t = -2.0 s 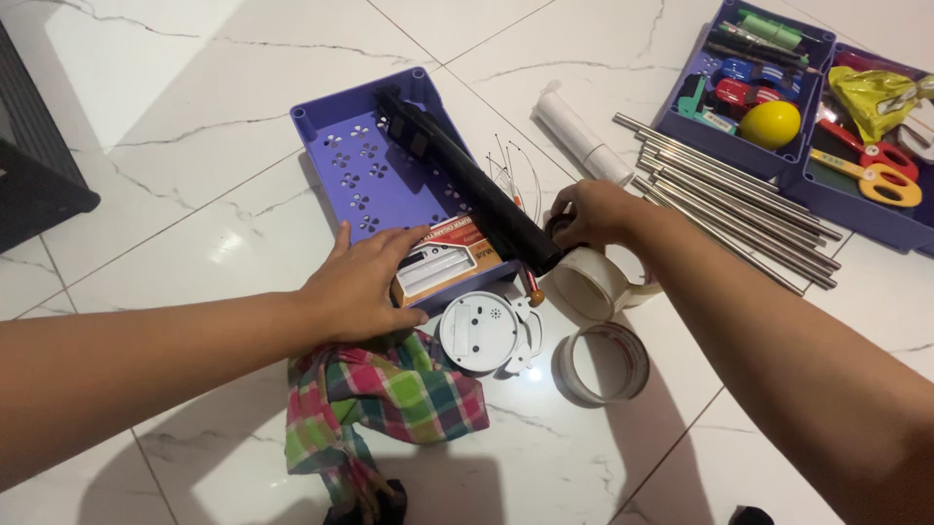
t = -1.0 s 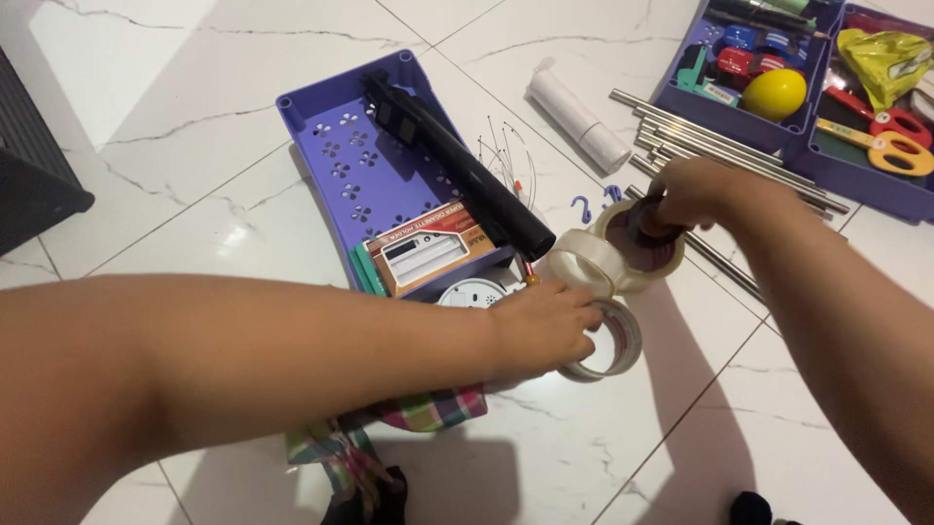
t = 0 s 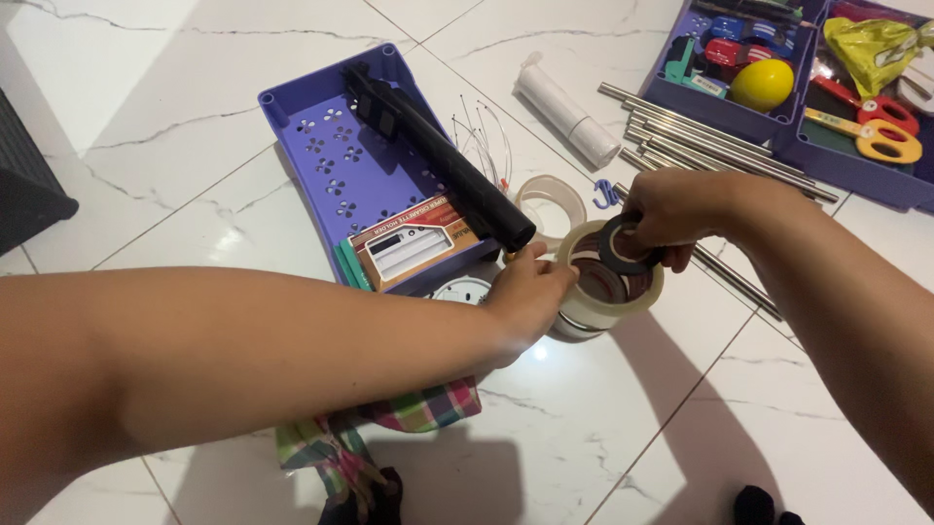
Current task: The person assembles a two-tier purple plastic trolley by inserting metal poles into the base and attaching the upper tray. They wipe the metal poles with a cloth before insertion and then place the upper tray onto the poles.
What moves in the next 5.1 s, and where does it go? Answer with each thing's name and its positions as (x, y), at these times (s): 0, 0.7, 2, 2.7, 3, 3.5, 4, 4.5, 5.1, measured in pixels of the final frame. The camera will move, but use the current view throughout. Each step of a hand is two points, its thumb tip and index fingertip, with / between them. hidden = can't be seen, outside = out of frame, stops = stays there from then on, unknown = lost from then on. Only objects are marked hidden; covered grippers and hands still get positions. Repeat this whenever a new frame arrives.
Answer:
small black electrical tape roll: (628, 244) (628, 239) (652, 259) (645, 261) (689, 197) (607, 205) (662, 212) (651, 259) (562, 169)
wide yellowish packing tape roll: (609, 273) (607, 272) (617, 276) (614, 277) (645, 257) (475, 173) (470, 209) (478, 215) (395, 165)
narrow clear tape roll: (549, 210) (549, 210) (549, 210) (549, 210) (549, 210) (561, 230) (604, 253) (597, 296) (523, 325)
left hand: (573, 263)/(546, 242) (578, 269)/(549, 245) (589, 276)/(587, 286) (590, 276)/(584, 281) (610, 256)/(608, 262) (448, 180)/(459, 190) (440, 212)/(452, 223) (447, 217)/(458, 224) (369, 172)/(372, 177)
right hand: (621, 244)/(644, 253) (620, 241)/(641, 254) (636, 266)/(645, 288) (635, 272)/(635, 285) (679, 197)/(663, 203) (598, 203)/(603, 208) (651, 213)/(659, 226) (639, 263)/(653, 268) (551, 161)/(556, 170)

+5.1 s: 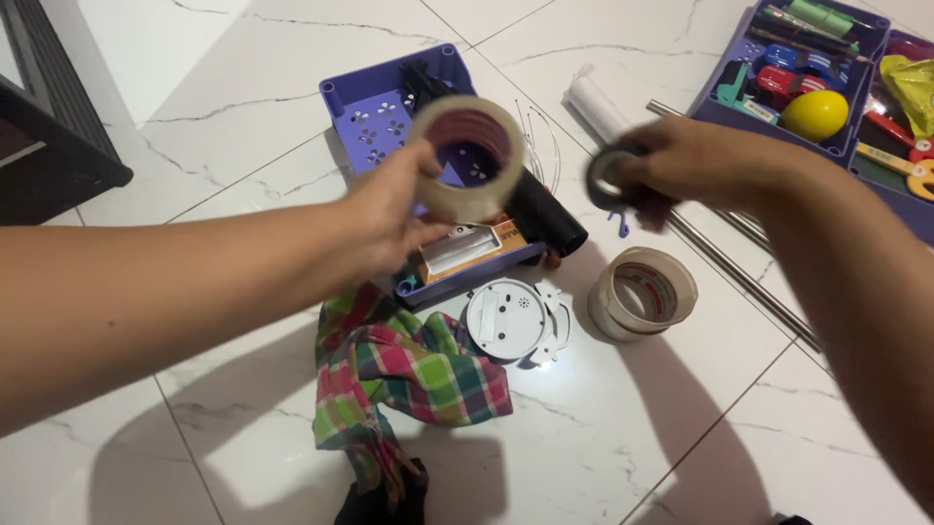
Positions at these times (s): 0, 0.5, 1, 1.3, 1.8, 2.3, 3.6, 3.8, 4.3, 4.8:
small black electrical tape roll: (613, 176) (506, 153) (482, 160) (439, 172) (425, 189) stops
wide yellowish packing tape roll: (466, 157) (390, 146) (417, 183) (416, 185) (432, 182) (447, 190) stops
black folded selfie stick: (522, 190) (522, 190) (522, 190) (522, 190) (522, 190) (516, 167) (545, 106) (533, 123) (476, 158) (483, 140)
white roll of plastic bags: (598, 108) (598, 108) (598, 108) (598, 108) (607, 113) (575, 65) (485, 134) (502, 156) (473, 107) (473, 107)
left hand: (436, 164)/(433, 170) (374, 121)/(370, 133) (393, 189)/(393, 143) (389, 180)/(391, 155) (452, 215)/(417, 140) (478, 95)/(463, 80) (470, 89)/(460, 104) (464, 80)/(459, 99) (409, 84)/(421, 112) (441, 101)/(442, 121)
right hand: (608, 166)/(608, 177) (514, 152)/(506, 139) (496, 161)/(496, 143) (463, 171)/(461, 142) (619, 151)/(635, 119) (592, 100)/(593, 91) (555, 158)/(572, 124) (547, 174)/(560, 138) (493, 213)/(514, 177) (512, 219)/(513, 145)

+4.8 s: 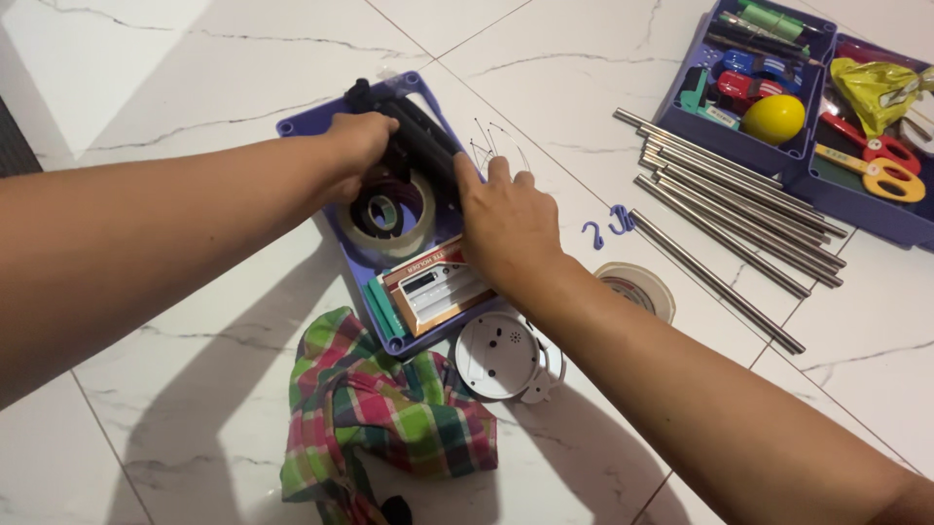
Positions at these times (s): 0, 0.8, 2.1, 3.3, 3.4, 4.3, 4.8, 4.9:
narrow clear tape roll: (635, 293) (635, 293) (480, 131) (282, 153) (278, 152) (179, 119) stops
wide clear tape roll: (620, 306) (620, 306) (452, 157) (303, 189) (302, 189) (240, 158) (242, 163) (245, 163)
black folded selfie stick: (435, 157) (457, 192) (483, 222) stops
black and white alarm clock: (498, 356) (498, 356) (498, 356) (547, 374) (539, 371) (333, 154) (339, 167) (339, 166)
left hand: (392, 119)/(396, 139) (398, 125)/(371, 121) (381, 158)/(386, 149) (270, 127)/(316, 147) (266, 128)/(317, 148) (157, 122)/(222, 139) (159, 126)/(226, 140) (161, 127)/(231, 140)
right hand: (471, 236)/(465, 162) (482, 168)/(490, 163) (520, 133)/(530, 129) (549, 456)/(523, 360) (517, 424)/(522, 361) (324, 199)/(311, 92) (348, 201)/(325, 114) (349, 199)/(322, 108)

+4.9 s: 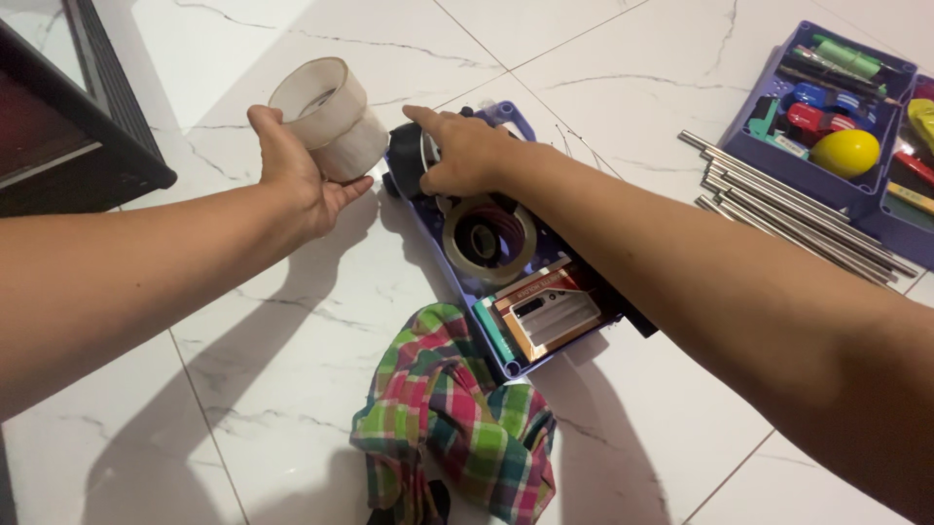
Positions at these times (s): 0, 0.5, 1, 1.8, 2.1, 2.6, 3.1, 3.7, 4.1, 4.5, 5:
narrow clear tape roll: (317, 101) (317, 95) (323, 91) (320, 82) (391, 95) (434, 120) (461, 125) (474, 120) (494, 80) (528, 92) (530, 135)
wide clear tape roll: (347, 144) (352, 136) (359, 132) (355, 127) (411, 141) (430, 164) (433, 163) (450, 161) (449, 151) (446, 158) (438, 171)
black and white alarm clock: (417, 157) (418, 147) (411, 148) (429, 121) (514, 70) (549, 107) (553, 189) (560, 284) stops
left hand: (272, 106)/(321, 125) (275, 106)/(327, 142) (283, 107)/(331, 139) (280, 107)/(331, 136) (356, 93)/(388, 118) (406, 103)/(397, 125) (446, 131)/(400, 102) (447, 200)/(439, 80) (441, 191)/(438, 66) (446, 173)/(432, 103) (449, 291)/(456, 261)
right hand: (426, 189)/(410, 103) (408, 178)/(424, 110) (394, 195)/(411, 108) (418, 165)/(435, 68) (487, 93)/(537, 36) (524, 117)/(567, 72) (528, 248)/(523, 163) (489, 166)/(509, 107) (489, 120)/(513, 116) (530, 111)/(526, 127) (528, 170)/(523, 169)

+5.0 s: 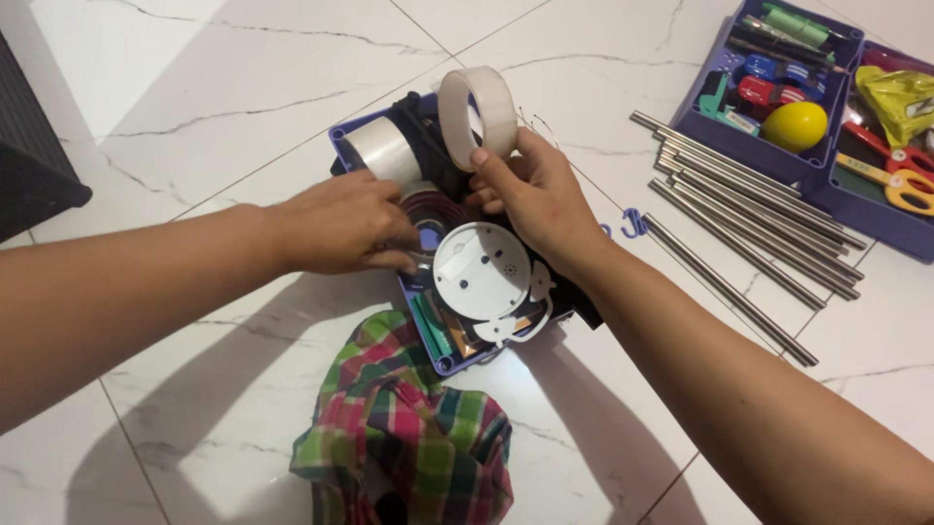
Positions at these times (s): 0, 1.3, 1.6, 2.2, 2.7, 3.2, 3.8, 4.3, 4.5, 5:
small black electrical tape roll: (426, 236) hidden hidden hidden (395, 237) (366, 241) (311, 175) (456, 125) (474, 160) (462, 189)
wide yellowish packing tape roll: (429, 222) (428, 206) (435, 205) (442, 201) (434, 205) (412, 230) stops
narrow clear tape roll: (477, 117) (430, 131) (443, 117) (457, 112) (445, 105) (415, 129) (482, 104) (495, 79) (511, 88) (475, 110)
left hand: (405, 283)/(413, 252) (426, 293)/(404, 262) (428, 288)/(414, 260) (428, 298)/(427, 244) (422, 262)/(407, 233) (379, 267)/(369, 236) (327, 189)/(309, 154) (449, 150)/(420, 76) (372, 135)/(337, 85) (366, 170)/(344, 124)
right hand: (476, 154)/(474, 153) (435, 198)/(447, 167) (439, 178)/(451, 166) (452, 169)/(457, 149) (439, 164)/(455, 153) (425, 185)/(428, 171) (485, 141)/(484, 145) (473, 127)/(469, 134) (489, 145)/(494, 139) (465, 179)/(470, 153)

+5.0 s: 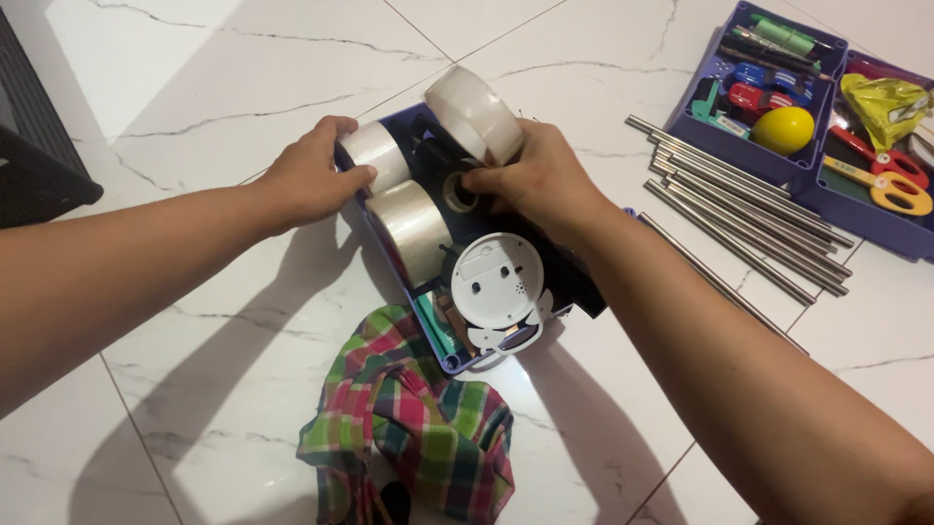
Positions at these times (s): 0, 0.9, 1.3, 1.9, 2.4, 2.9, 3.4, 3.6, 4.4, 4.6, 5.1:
narrow clear tape roll: (474, 115) (424, 113) (388, 132) (403, 148) (405, 160) (410, 164) (421, 174) (425, 177) (420, 145) (412, 147) (416, 152)
wide clear tape roll: (374, 156) (374, 152) (358, 149) (375, 163) (366, 161) (357, 159) (350, 143) (351, 143) (382, 163) (381, 161) hidden
black folded selfie stick: (525, 227) (525, 227) (525, 227) (489, 210) (499, 203) (500, 211) (480, 187) stops
black and white alarm clock: (496, 281) (496, 281) (496, 281) (496, 281) (496, 281) (476, 291) stops
left hand: (368, 175)/(346, 129) (378, 183)/(348, 123) (372, 182)/(346, 126) (417, 178)/(401, 108) (430, 177)/(411, 117) (483, 286)/(488, 239) (426, 183)/(419, 141) (432, 187)/(420, 144) (414, 141)/(418, 140) (395, 136)/(408, 123) (422, 197)/(442, 170)
right hand: (465, 182)/(470, 157) (423, 123)/(431, 150) (379, 112)/(415, 182) (486, 208)/(504, 194) (514, 216)/(515, 196) (502, 236)/(508, 197) (483, 259)/(489, 240) (484, 267)/(491, 242) (475, 226)/(474, 216) (459, 225)/(468, 220) (462, 201)/(475, 206)

